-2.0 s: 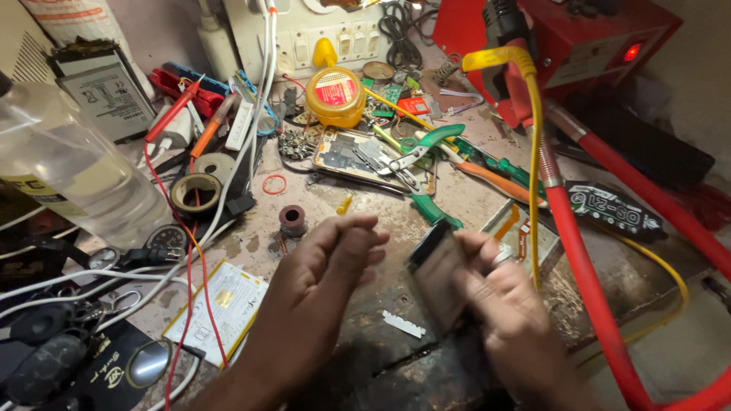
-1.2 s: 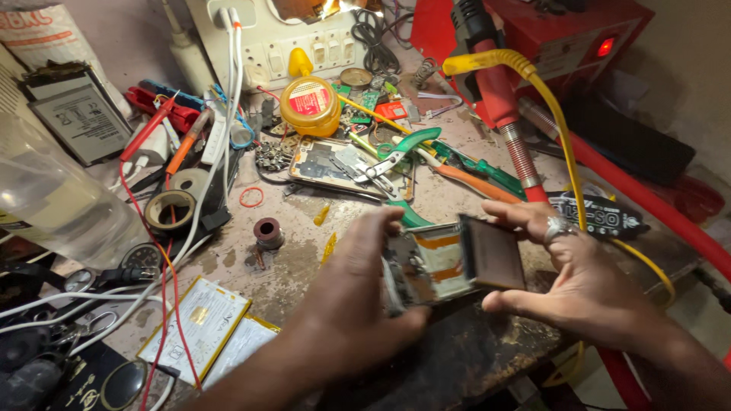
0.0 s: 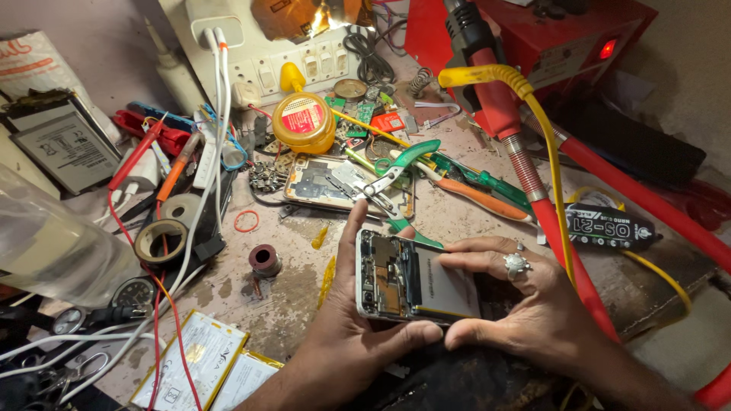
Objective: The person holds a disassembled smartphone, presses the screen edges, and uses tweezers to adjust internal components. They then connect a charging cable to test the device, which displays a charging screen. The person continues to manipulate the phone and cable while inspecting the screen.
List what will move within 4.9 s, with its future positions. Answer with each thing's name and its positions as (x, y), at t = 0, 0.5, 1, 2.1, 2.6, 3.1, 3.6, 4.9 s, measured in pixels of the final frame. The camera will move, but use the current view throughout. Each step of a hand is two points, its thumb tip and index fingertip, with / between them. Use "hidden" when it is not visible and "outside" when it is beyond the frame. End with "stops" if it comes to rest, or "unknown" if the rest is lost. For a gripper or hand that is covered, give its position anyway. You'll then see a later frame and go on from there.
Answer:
opened smartphone body: (413, 281) (366, 250) (368, 242) (376, 243) (381, 243) (386, 260) (393, 260) (386, 260)
white phone battery with yellow edge: (443, 284) (398, 254) (395, 247) (400, 256) (402, 257) (405, 269) (413, 272) (419, 278)
left hand: (433, 335)/(359, 207) (377, 284)/(344, 204) (356, 260)/(366, 241) (372, 274)/(370, 226) (370, 267)/(377, 235) (382, 270)/(379, 222) (384, 266)/(391, 217) (397, 278)/(402, 226)
right hand: (451, 348)/(445, 264) (413, 319)/(406, 236) (424, 283)/(411, 222) (431, 295)/(425, 233) (431, 302)/(431, 230) (421, 314)/(406, 201) (429, 306)/(393, 223) (420, 303)/(385, 241)

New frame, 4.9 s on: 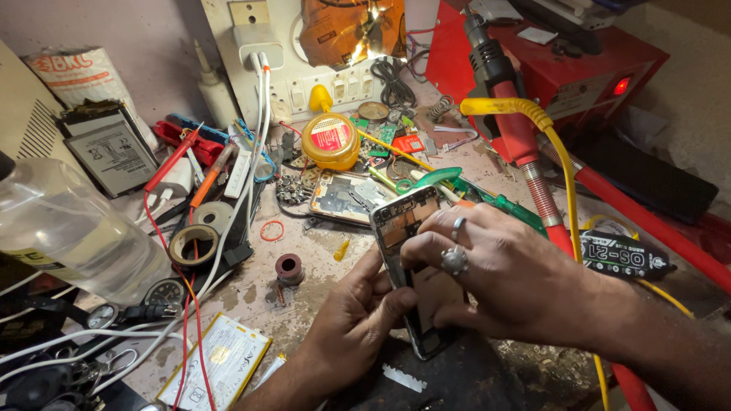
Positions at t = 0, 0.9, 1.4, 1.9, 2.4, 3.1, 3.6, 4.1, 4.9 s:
opened smartphone body: (412, 272) (421, 270) (423, 267) (425, 268) (429, 267) (415, 275) (406, 264) (407, 262) (417, 275)
white phone battery with yellow edge: (434, 295) (435, 300) (438, 298) (439, 299) (439, 285) (424, 292) (416, 281) (416, 280) (426, 293)
left hand: (413, 293)/(418, 243) (402, 278)/(415, 236) (402, 275)/(417, 233) (401, 275)/(417, 232) (400, 279)/(415, 236) (412, 288)/(411, 255) (388, 274)/(384, 238) (393, 287)/(390, 242) (414, 325)/(391, 241)
right hand: (434, 319)/(404, 256) (436, 297)/(413, 274) (433, 290)/(411, 263) (425, 293)/(409, 262) (450, 307)/(474, 212) (455, 292)/(437, 270) (473, 286)/(432, 279) (467, 290)/(434, 272) (465, 296)/(436, 288)

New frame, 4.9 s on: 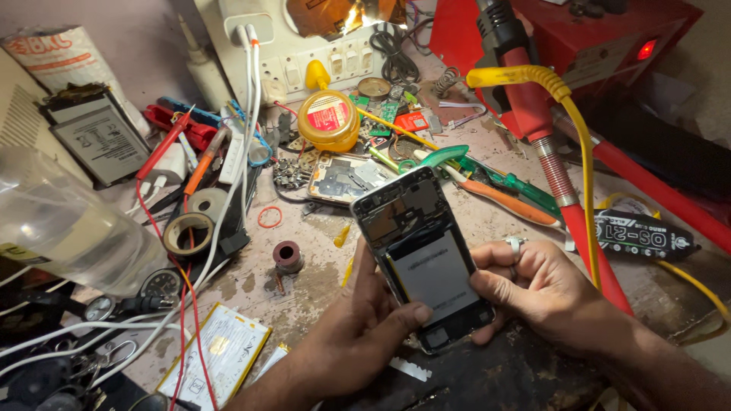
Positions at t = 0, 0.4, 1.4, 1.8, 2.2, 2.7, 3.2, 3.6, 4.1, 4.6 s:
opened smartphone body: (421, 259) (416, 259) (424, 265) (426, 267) (426, 285) (427, 294) (433, 303) (434, 303) (438, 306) (439, 306)
white phone battery with yellow edge: (432, 277) (427, 279) (433, 286) (434, 288) (441, 306) (443, 314) (446, 323) (449, 324) (453, 327) (454, 329)
left hand: (419, 310)/(395, 225) (420, 311)/(384, 220) (425, 312)/(412, 228) (427, 313)/(412, 229) (399, 285)/(439, 283) (404, 297)/(424, 240) (409, 304)/(440, 257) (407, 303)/(439, 249) (414, 311)/(444, 259) (417, 321)/(444, 252)
right hand: (472, 280)/(442, 272) (468, 283)/(444, 277) (465, 272)/(447, 276) (467, 271)/(447, 276) (472, 279)/(451, 264) (457, 286)/(454, 253) (458, 274)/(456, 256) (458, 276)/(455, 250) (456, 274)/(460, 254) (458, 286)/(463, 255)

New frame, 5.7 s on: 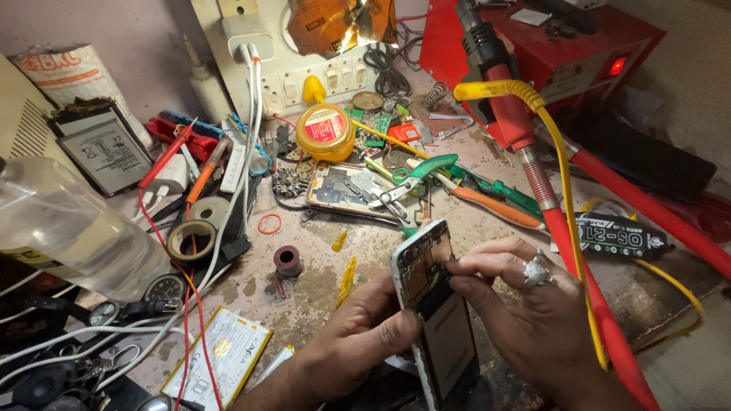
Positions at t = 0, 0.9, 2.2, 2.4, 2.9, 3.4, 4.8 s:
white phone battery with yellow edge: (448, 337) (435, 349) (446, 342) (449, 343) stops
left hand: (411, 318)/(442, 271) (409, 307)/(449, 287) (412, 324)/(445, 273) (417, 333)/(447, 272) (424, 342)/(449, 268) (425, 334)/(451, 270) (420, 331)/(450, 271)
right hand: (458, 287)/(460, 267) (456, 289)/(460, 290) (460, 297)/(458, 279) stops

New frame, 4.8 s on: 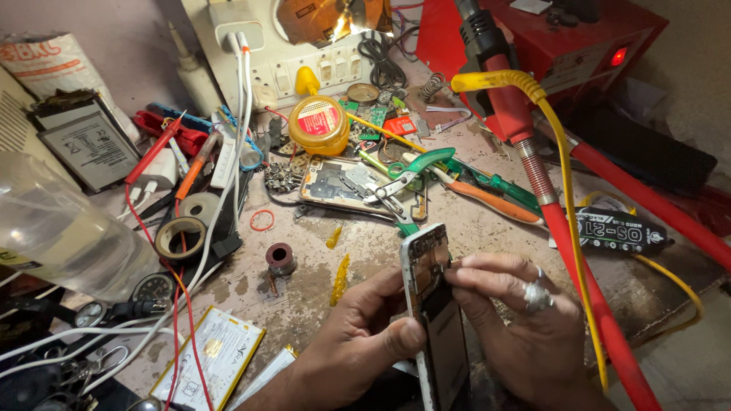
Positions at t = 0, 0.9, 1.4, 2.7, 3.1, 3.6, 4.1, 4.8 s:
opened smartphone body: (435, 320) (435, 317) (424, 303) (437, 305) (438, 305) (436, 308) (431, 312) (426, 316)
white phone battery with yellow edge: (447, 345) (453, 347) (457, 314) (458, 309) (458, 312) (456, 305) stops
left hand: (416, 330)/(447, 267) (420, 363)/(428, 247) (442, 376)/(427, 240) (456, 366)/(425, 229) (459, 365)/(427, 229) (454, 360)/(427, 229) (442, 372)/(423, 239) (447, 382)/(418, 238)
right hand: (456, 291)/(457, 273) (457, 307)/(461, 290) (452, 294)/(453, 278) (455, 287)/(450, 277) (453, 281)/(452, 260) (452, 293)/(459, 247) (465, 275)/(449, 259) (453, 277)/(446, 265)

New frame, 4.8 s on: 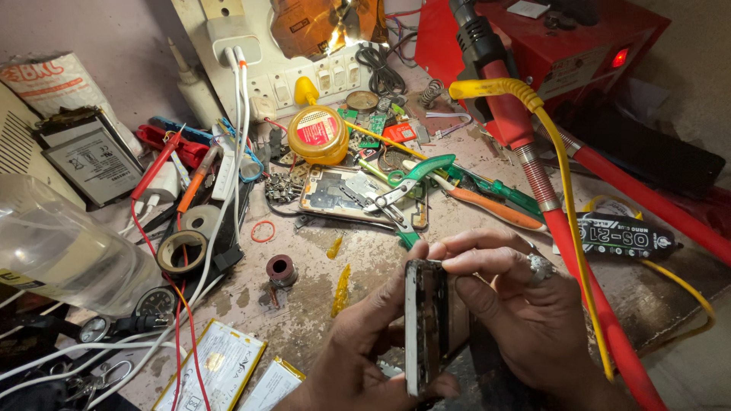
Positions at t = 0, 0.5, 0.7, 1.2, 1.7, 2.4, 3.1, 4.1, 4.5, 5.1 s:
opened smartphone body: (428, 325) (429, 321) (430, 324) (432, 326) (432, 322) (432, 328) (435, 329) (427, 321) (426, 323) (399, 280)
white phone battery with yellow edge: (456, 316) (455, 314) (456, 317) (459, 319) (457, 320) (455, 329) (456, 334) (451, 301) (448, 317) (426, 274)
left hand: (451, 394)/(420, 247) (454, 389)/(416, 242) (455, 393)/(418, 246) (454, 391)/(424, 246) (456, 393)/(420, 246) (462, 391)/(425, 243) (454, 373)/(423, 246) (459, 374)/(406, 238) (460, 375)/(405, 245) (442, 344)/(374, 219)
right hand: (455, 285)/(448, 274) (461, 285)/(450, 271) (460, 288)/(449, 274) (470, 284)/(454, 276) (461, 305)/(456, 282) (455, 313)/(453, 296) (454, 314)/(451, 300) (471, 306)/(456, 290) (448, 307)/(442, 292) (458, 298)/(432, 261)

